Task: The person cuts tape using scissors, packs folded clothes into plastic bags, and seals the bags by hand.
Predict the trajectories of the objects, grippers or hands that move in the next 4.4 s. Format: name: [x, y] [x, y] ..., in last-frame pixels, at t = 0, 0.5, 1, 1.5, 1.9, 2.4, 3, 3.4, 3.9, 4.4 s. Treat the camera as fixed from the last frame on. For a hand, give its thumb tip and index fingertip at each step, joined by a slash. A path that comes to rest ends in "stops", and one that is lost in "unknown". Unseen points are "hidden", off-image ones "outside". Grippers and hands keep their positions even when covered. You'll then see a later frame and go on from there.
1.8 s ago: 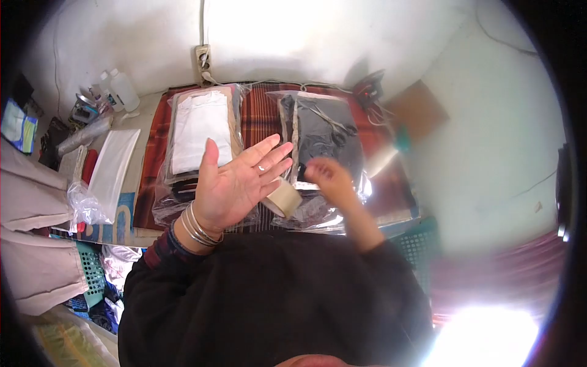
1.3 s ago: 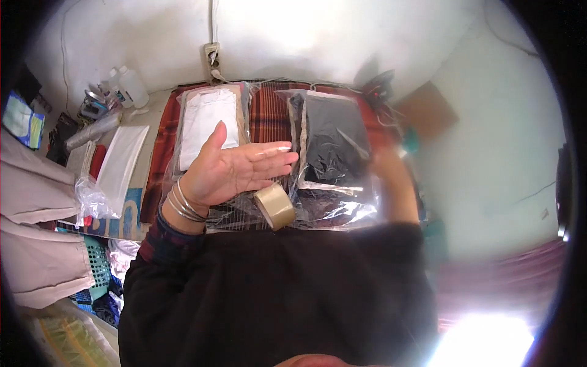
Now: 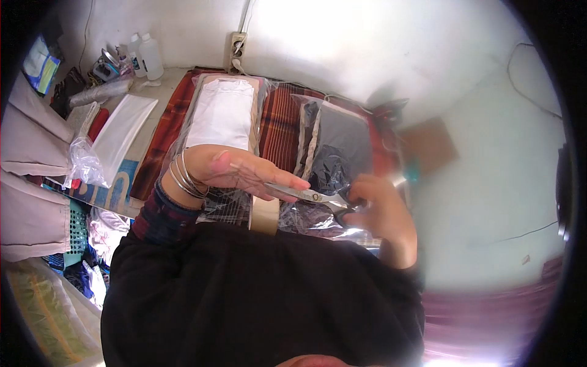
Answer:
roll of clear packing tape: [265, 215] [266, 206] [273, 218] [270, 217] [283, 210] [288, 223] [279, 221] [286, 198] [382, 230] [415, 238]
black-handled scissors: [316, 197] [345, 207] [321, 205] [319, 209] [343, 208] [331, 208] [309, 211] [394, 248] hidden hidden
left hand: [217, 151]/[295, 186] [217, 129]/[305, 166] [190, 145]/[313, 179] [202, 152]/[317, 183] [173, 122]/[327, 167] [166, 138]/[327, 185] [191, 143]/[333, 185] [216, 84]/[309, 104] [372, 175]/[383, 150] [417, 230]/[426, 180]
right hand: [350, 225]/[353, 201] [368, 232]/[376, 204] [350, 224]/[355, 199] [347, 228]/[353, 199] [364, 233]/[374, 201] [352, 225]/[357, 198] [341, 228]/[346, 202] [388, 242]/[395, 240] [386, 213]/[386, 206] [417, 218]/[418, 218]

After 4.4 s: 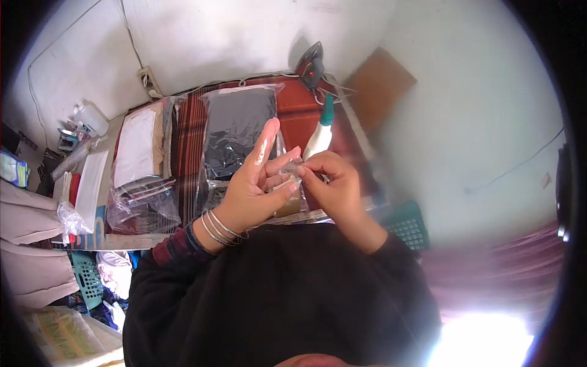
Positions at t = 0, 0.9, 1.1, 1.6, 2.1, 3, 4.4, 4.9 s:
roll of clear packing tape: [288, 202] [314, 204] [322, 196] [330, 180] [333, 166] [340, 169] [346, 184] [348, 203]
left hand: [292, 189]/[267, 119] [316, 161]/[280, 122] [317, 158]/[292, 123] [315, 140]/[300, 124] [323, 128]/[311, 117] [327, 133]/[324, 125] [354, 162]/[341, 140] [334, 149]/[338, 139]
right hand: [300, 171]/[303, 172] [344, 172]/[348, 171] [370, 151]/[371, 153] [375, 142]/[376, 145] [377, 140]/[389, 138] [374, 129]/[374, 130] [354, 156]/[356, 153] [389, 198]/[386, 201]

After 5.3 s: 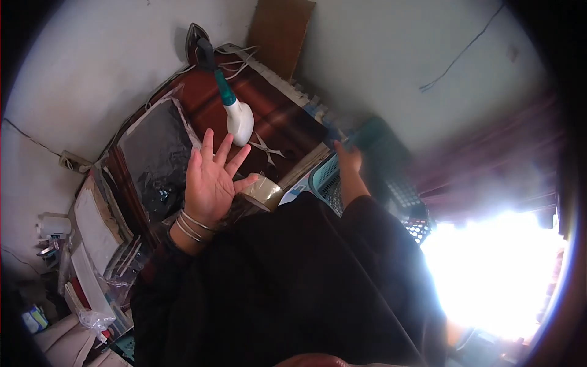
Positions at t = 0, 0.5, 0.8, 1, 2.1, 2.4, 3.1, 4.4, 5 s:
roll of clear packing tape: [262, 192] [260, 183] [278, 169] [281, 164] [221, 178] [204, 182] hidden hidden hidden
plastic bag of folded clothes, white and navy outer garments: [104, 229] [104, 229] [104, 229] [104, 229] [104, 229] [104, 229] [117, 240] [83, 274] [93, 263]
left hand: [189, 147]/[215, 128] [188, 142]/[207, 129] [202, 145]/[210, 121] [226, 154]/[207, 126] [142, 269]/[122, 263] [123, 292]/[100, 291] [121, 305]/[119, 300] unknown
right hand: [338, 144]/[348, 149] [267, 188]/[268, 183] [295, 172]/[282, 167] [298, 166]/[281, 162] [235, 151]/[244, 153] [190, 199]/[195, 197] [169, 275]/[176, 269] [26, 280]/[38, 291] [40, 260]/[37, 256]

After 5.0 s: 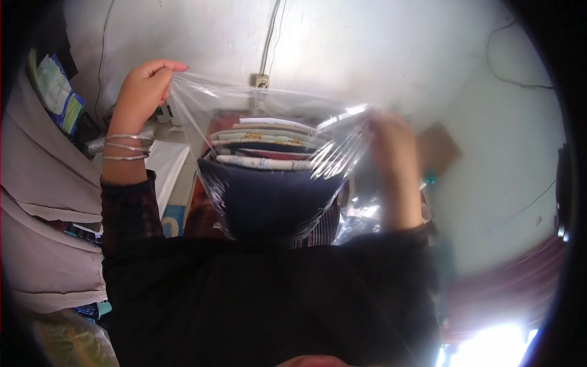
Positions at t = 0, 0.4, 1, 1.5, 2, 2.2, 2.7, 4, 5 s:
plastic bag of folded clothes, white and navy outer garments: [273, 174] [271, 171] [268, 179] [272, 181] [273, 177] [274, 178] [268, 185] [279, 181] [295, 182]
left hand: [168, 70]/[185, 68] [162, 75]/[174, 70] [165, 67]/[175, 64] [262, 128]/[263, 118] [282, 158]/[276, 131] [282, 170]/[271, 137] [273, 174]/[261, 137] [301, 115]/[286, 103] [350, 80]/[338, 71]
right hand: [371, 120]/[366, 113] [383, 96]/[379, 100] [266, 165]/[268, 130] [272, 168]/[283, 130] [294, 128]/[297, 99] [277, 72]/[274, 39] [306, 160]/[302, 153] [361, 102]/[353, 106] [405, 225]/[409, 221]

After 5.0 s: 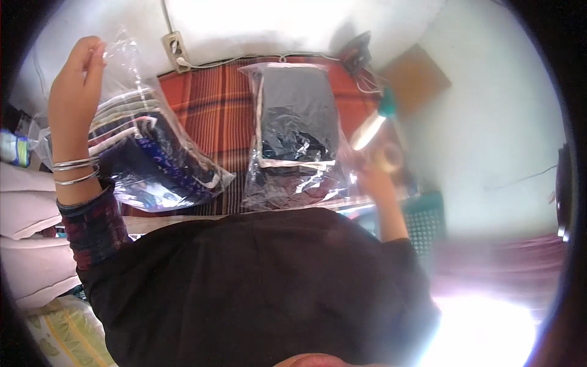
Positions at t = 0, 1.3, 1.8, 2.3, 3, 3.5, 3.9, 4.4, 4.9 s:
black-handled scissors: hidden hidden [190, 55] [178, 55] [173, 53] [171, 55] [173, 57] [160, 61] [144, 67]
plastic bag of folded clothes, white and navy outer garments: [151, 151] [116, 155] [104, 164] [104, 161] [102, 159] [104, 159] [99, 163] [98, 167] [107, 161]
left hand: [100, 46]/[98, 42] [140, 44]/[144, 31] [128, 43]/[126, 42] [131, 49]/[130, 45] [130, 55]/[123, 51] [130, 57]/[121, 54] [126, 56]/[113, 53] [124, 61]/[108, 60] [96, 69]/[97, 58]
right hand: [356, 174]/[365, 168] [408, 219]/[416, 216] [216, 87]/[247, 48] [198, 80]/[216, 49] [187, 72]/[211, 42] [185, 76]/[214, 46] [189, 76]/[218, 43] [165, 81]/[195, 51] [164, 75]/[188, 49]

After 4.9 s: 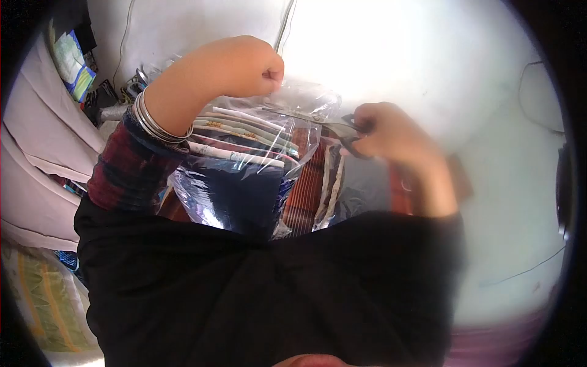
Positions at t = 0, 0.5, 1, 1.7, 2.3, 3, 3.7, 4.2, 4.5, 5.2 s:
black-handled scissors: [325, 123] [324, 126] [322, 120] [309, 115] [293, 116] [291, 119] [275, 112] [254, 108] [248, 106] [193, 107]
plastic bag of folded clothes, white and navy outer garments: [238, 174] [236, 174] [237, 171] [228, 173] [230, 167] [234, 170] [217, 163] [206, 155] [202, 154] [174, 153]
left hand: [281, 87]/[277, 74] [280, 103]/[279, 91] [285, 92]/[281, 89] [277, 92]/[273, 88] [251, 91]/[249, 85] [260, 93]/[259, 92] [239, 95]/[241, 78] [215, 80]/[216, 78] [208, 80]/[211, 79] [203, 78]/[207, 78]
right hand: [351, 148]/[362, 134] [352, 145]/[359, 133] [348, 144]/[361, 131] [327, 133]/[340, 121] [324, 132]/[330, 124] [297, 130]/[309, 114] [272, 128]/[284, 114] [268, 124]/[282, 110] [257, 122]/[278, 110] [193, 111]/[203, 100]

